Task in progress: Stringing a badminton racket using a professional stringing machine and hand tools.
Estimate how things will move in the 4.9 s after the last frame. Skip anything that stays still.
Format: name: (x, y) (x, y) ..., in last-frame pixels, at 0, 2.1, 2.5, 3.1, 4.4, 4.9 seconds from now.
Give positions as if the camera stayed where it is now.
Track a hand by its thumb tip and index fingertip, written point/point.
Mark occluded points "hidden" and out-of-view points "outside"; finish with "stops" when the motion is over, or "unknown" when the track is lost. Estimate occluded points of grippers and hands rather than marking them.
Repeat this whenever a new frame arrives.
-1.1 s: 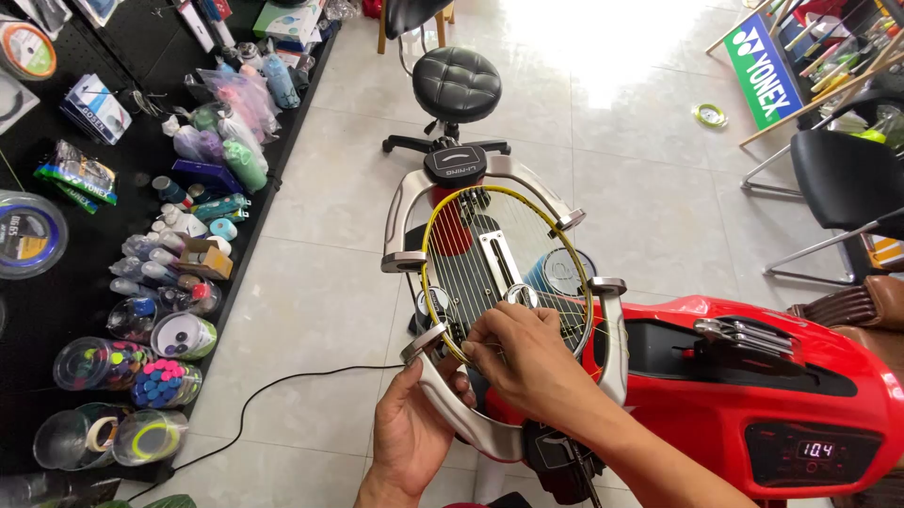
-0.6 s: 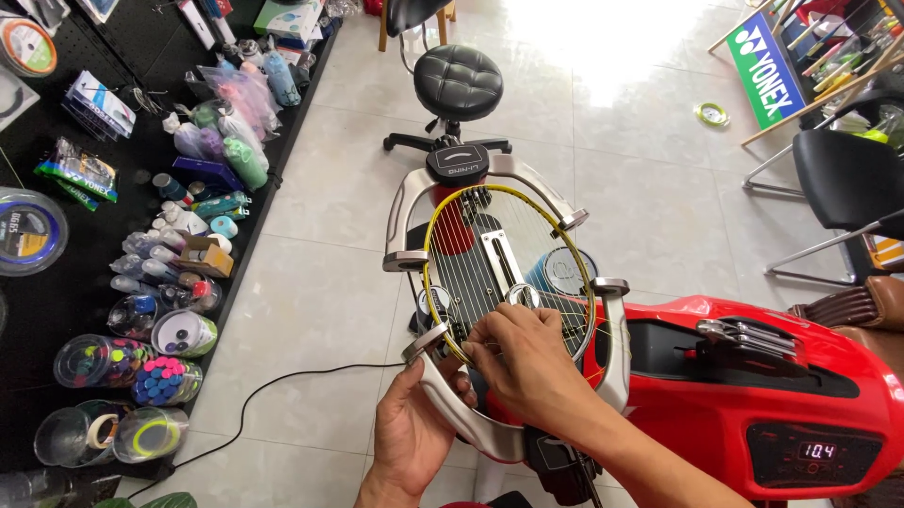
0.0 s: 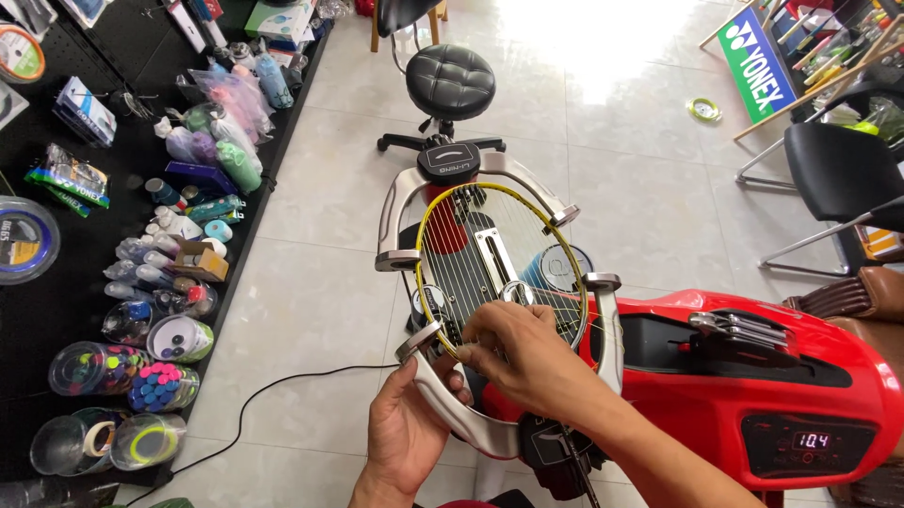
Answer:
yellow badminton racket with orange grip: (501, 277) (524, 298) stops
silver racket mounting turntable: (497, 301) (522, 319) stops
orange-handled cutting pliers: hidden hidden outside outside (489, 436) (469, 444)
thin yellow racket string: (458, 353) (342, 297) hidden hidden (440, 400) (426, 409)
left hand: (409, 357)/(440, 338) (298, 316)/(305, 299) unknown
right hand: (461, 355)/(472, 344) (754, 503)/(756, 495) outside outside (486, 469)/(491, 389) (468, 462)/(474, 409)

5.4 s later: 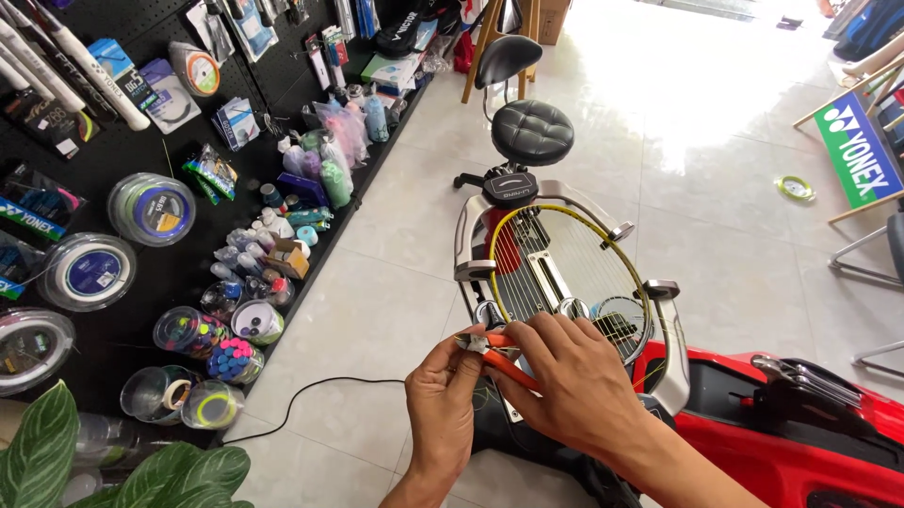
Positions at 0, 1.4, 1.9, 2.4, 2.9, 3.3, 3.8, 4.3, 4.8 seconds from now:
yellow badminton racket with orange grip: (569, 288) (569, 288) (569, 288) (569, 288) (569, 288) (569, 288) (555, 270) stops
silver racket mounting turntable: (564, 310) (564, 310) (564, 310) (564, 310) (564, 310) (564, 310) (551, 291) stops
orange-handled cutting pliers: (501, 358) outside outside hidden hidden hidden hidden hidden hidden
thin yellow racket string: (466, 341) hidden (370, 310) (528, 349) (506, 334) (502, 321) (533, 327) stops
left hand: (478, 348)/(484, 326) (518, 351)/(511, 346) (353, 311)/(365, 323) (510, 353)/(503, 349) (498, 334)/(492, 340) (486, 343)/(468, 334) (496, 337)/(502, 323) stops
right hand: (497, 375)/(511, 331) outside outside (685, 439)/(682, 404) (518, 346)/(515, 332) (526, 320)/(524, 316) (547, 306)/(548, 307) (543, 310)/(547, 308) (539, 311)/(547, 311)

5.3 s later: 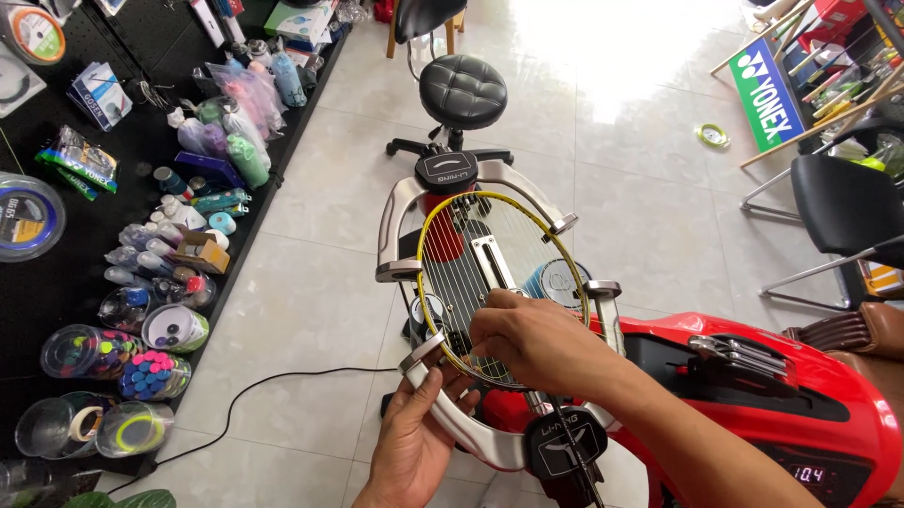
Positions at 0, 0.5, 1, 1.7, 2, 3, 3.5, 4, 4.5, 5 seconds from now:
thin yellow racket string: (469, 357) (462, 360) (460, 360) (459, 362) (457, 362) (459, 364) (455, 362) (450, 368) (425, 398) (445, 381)
left hand: (433, 370)/(440, 347) (432, 369)/(441, 345) (430, 369)/(439, 345) (429, 368)/(437, 345) (427, 368)/(435, 344) (426, 367)/(437, 344) (436, 386)/(389, 365) (453, 387)/(444, 374) (390, 425)/(394, 419) (378, 383)/(379, 385)
right hand: (479, 350)/(486, 349) (470, 355)/(474, 352) (469, 356)/(475, 351) (465, 360)/(474, 354) (461, 361)/(476, 358) (462, 360)/(472, 353) (460, 362)/(474, 347) (465, 359)/(477, 354) (476, 337)/(474, 315) (501, 397)/(509, 345)

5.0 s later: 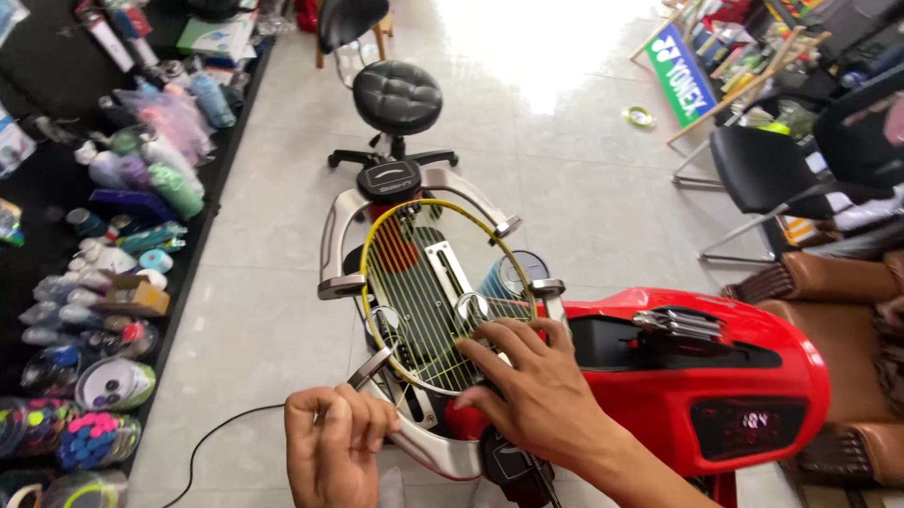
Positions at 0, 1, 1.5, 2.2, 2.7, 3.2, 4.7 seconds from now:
thin yellow racket string: (407, 388) (274, 473) (162, 443) (468, 366) (544, 500) (589, 492) (411, 323)
left hand: (337, 402)/(339, 404) outside outside (367, 384)/(359, 360) (361, 383)/(358, 375) (367, 366)/(361, 362) (339, 453)/(330, 422)
right hand: (464, 396)/(466, 343) (465, 354)/(465, 317) (464, 290)/(466, 258) (591, 351)/(590, 336) outside outside (466, 343)/(458, 325)

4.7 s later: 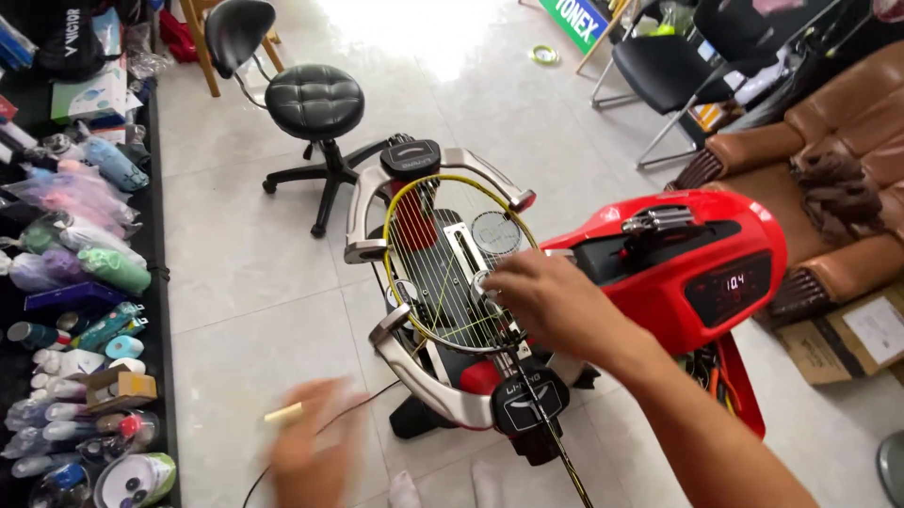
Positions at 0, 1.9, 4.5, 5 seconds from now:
thin yellow racket string: (441, 303) (317, 416) (440, 254) (454, 284)
left hand: (419, 448)/(400, 424) (413, 500)/(411, 491) unknown
right hand: (500, 300)/(487, 287) (500, 286)/(479, 281) (499, 217)/(445, 202) (497, 251)/(470, 249)

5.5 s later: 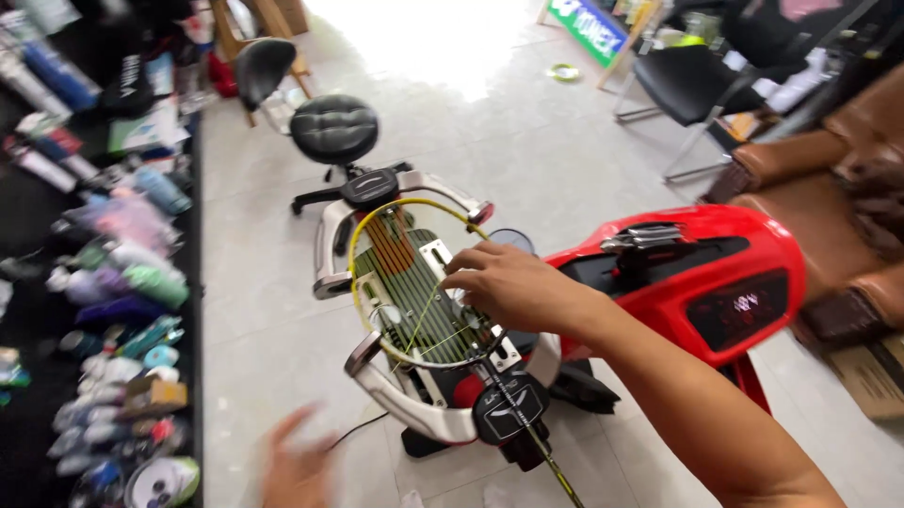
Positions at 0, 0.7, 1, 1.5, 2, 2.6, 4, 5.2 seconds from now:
silver racket mounting turntable: (431, 305) (431, 305) (437, 295) (437, 292) (433, 296) (447, 302) stops
thin yellow racket string: (422, 319) (438, 351) (417, 373) (426, 401) (440, 378) (468, 386) (458, 365) (453, 360)
right hand: (463, 305)/(442, 291) (473, 322)/(468, 300) (490, 328)/(487, 307) (501, 325)/(488, 307) (495, 421)/(486, 406) (496, 375)/(465, 357) (495, 369)/(466, 354) (529, 439)/(524, 429)

